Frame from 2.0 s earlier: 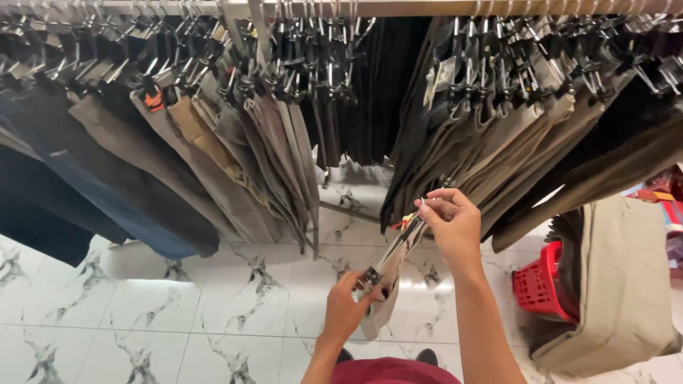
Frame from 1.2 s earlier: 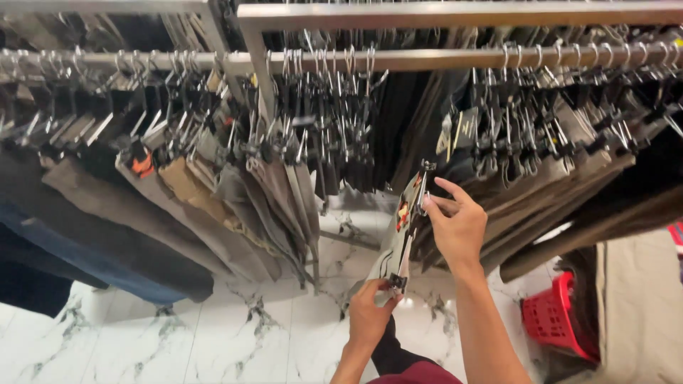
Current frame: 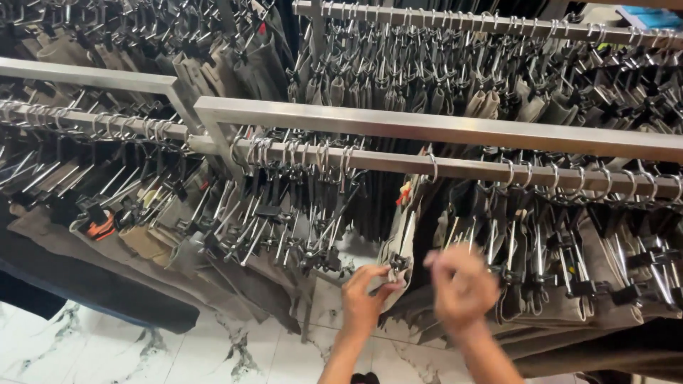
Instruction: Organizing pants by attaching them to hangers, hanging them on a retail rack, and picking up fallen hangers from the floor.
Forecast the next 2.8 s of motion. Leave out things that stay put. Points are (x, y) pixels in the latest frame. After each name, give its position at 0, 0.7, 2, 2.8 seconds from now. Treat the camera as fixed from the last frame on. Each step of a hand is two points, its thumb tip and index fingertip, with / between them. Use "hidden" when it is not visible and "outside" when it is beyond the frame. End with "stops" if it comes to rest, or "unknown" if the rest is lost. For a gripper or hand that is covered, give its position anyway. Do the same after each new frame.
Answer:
light beige pants on a clip hanger: (401, 237) (393, 251) (387, 276) (391, 276)
left hand: (400, 283)/(388, 272) (369, 290)/(374, 274) (365, 313)/(364, 316) (337, 311)/(344, 303)
right hand: (435, 257)/(438, 261) (406, 294)/(412, 290) (392, 328)/(394, 330) (414, 333)/(417, 334)

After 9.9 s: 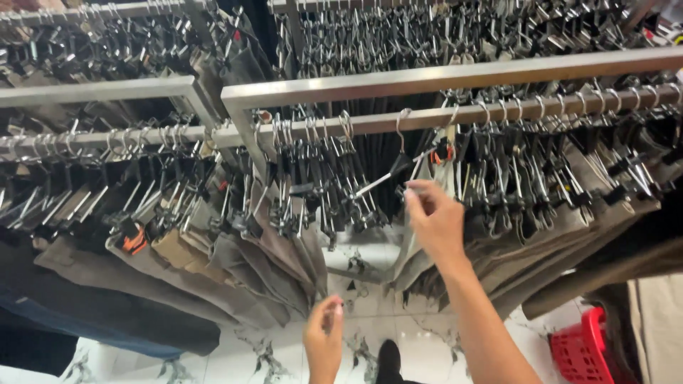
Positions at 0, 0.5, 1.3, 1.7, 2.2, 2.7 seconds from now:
empty metal hanger with black clips: (400, 167) (402, 162) (412, 164) (422, 173) (414, 177) (381, 169)
left hand: (337, 305)/(341, 299) (368, 217)/(359, 202) (389, 212)/(389, 206) (395, 233)/(394, 227) (397, 247)/(397, 242) (391, 228)/(387, 218)
right hand: (408, 195)/(404, 187) (384, 173)/(381, 174) (401, 173)/(394, 173) (407, 188)/(404, 187) (405, 192)/(407, 185) (381, 177)/(382, 160)

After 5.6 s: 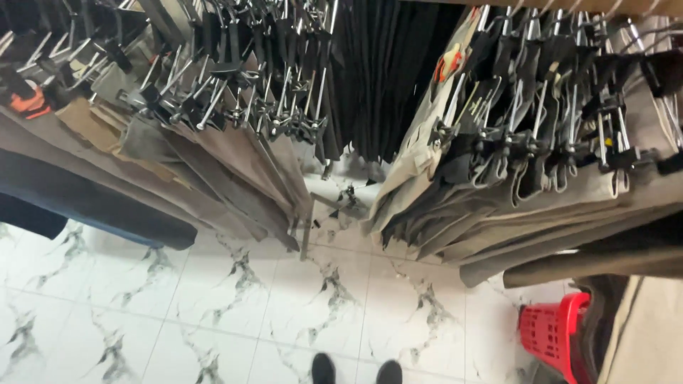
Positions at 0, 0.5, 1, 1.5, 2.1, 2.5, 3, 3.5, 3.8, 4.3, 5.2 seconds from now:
empty metal hanger with black clips: (334, 214) (334, 214) (334, 214) (334, 214) (334, 214) (334, 214) (334, 214) (343, 227) (348, 236) (352, 254) (334, 254)

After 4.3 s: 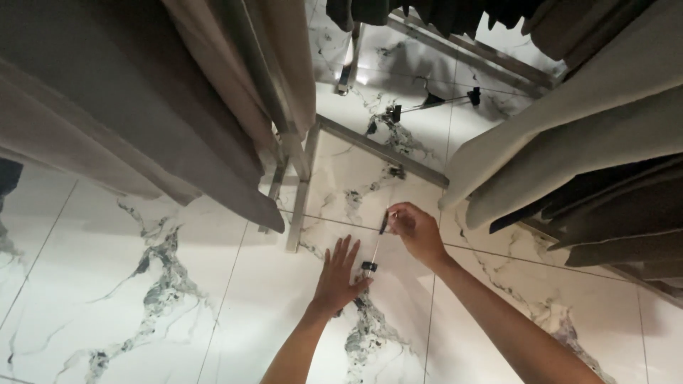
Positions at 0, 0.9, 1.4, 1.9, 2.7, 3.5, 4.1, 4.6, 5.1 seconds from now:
empty metal hanger with black clips: (384, 222) (345, 222) (345, 222) (345, 222) (345, 222) (345, 222) (345, 222) (345, 222) (341, 240)
empty metal hanger with black clips: (432, 101) (432, 101) (432, 101) (413, 101) (413, 111) (403, 198) (412, 244) (419, 257) (426, 267)
left hand: (373, 278)/(359, 240) (359, 271)/(359, 240) (358, 264)/(358, 236) (354, 261)/(353, 232) (352, 261)/(351, 234) (354, 270)/(352, 240) (349, 273)/(349, 243) (353, 264)/(352, 245) (358, 268)/(349, 259)
right hand: (391, 219)/(389, 211) (386, 143)/(382, 138) (402, 123)/(402, 103) (391, 116)/(401, 92) (401, 115)/(426, 89) (402, 203)/(403, 192) (410, 254)/(405, 229) (421, 278)/(420, 238) (440, 261)/(439, 234)

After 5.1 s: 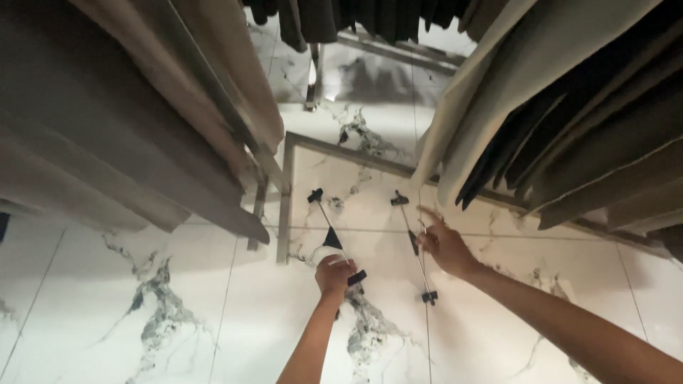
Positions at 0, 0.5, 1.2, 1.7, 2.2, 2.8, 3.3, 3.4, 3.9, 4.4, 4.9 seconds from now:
empty metal hanger with black clips: (333, 239) (343, 249) (354, 258) (358, 256) (368, 254) (354, 236) (328, 206) (326, 212) (317, 251) (310, 241) (335, 249)
empty metal hanger with black clips: (413, 243) (401, 230) (390, 236) (388, 228) (379, 239) (356, 236) (356, 236) (356, 236) (357, 240) (376, 214) (357, 233)
left hand: (354, 263)/(344, 257) (348, 284)/(348, 275) (360, 271)/(367, 276) (365, 278)/(370, 277) (366, 277)/(372, 274) (356, 257)/(366, 255) (344, 225)/(352, 224) (339, 231)/(347, 230) (325, 271)/(332, 268) (323, 259)/(333, 258) (347, 269)/(350, 262)
right hand: (426, 237)/(422, 212) (404, 218)/(404, 218) (400, 222)/(397, 227) (393, 221)/(389, 222) (394, 203)/(395, 195) (397, 204)/(397, 191) (355, 253)/(351, 246) (358, 251)/(354, 247) (357, 274)/(360, 271) (376, 256)/(374, 256) (365, 272)/(361, 274)

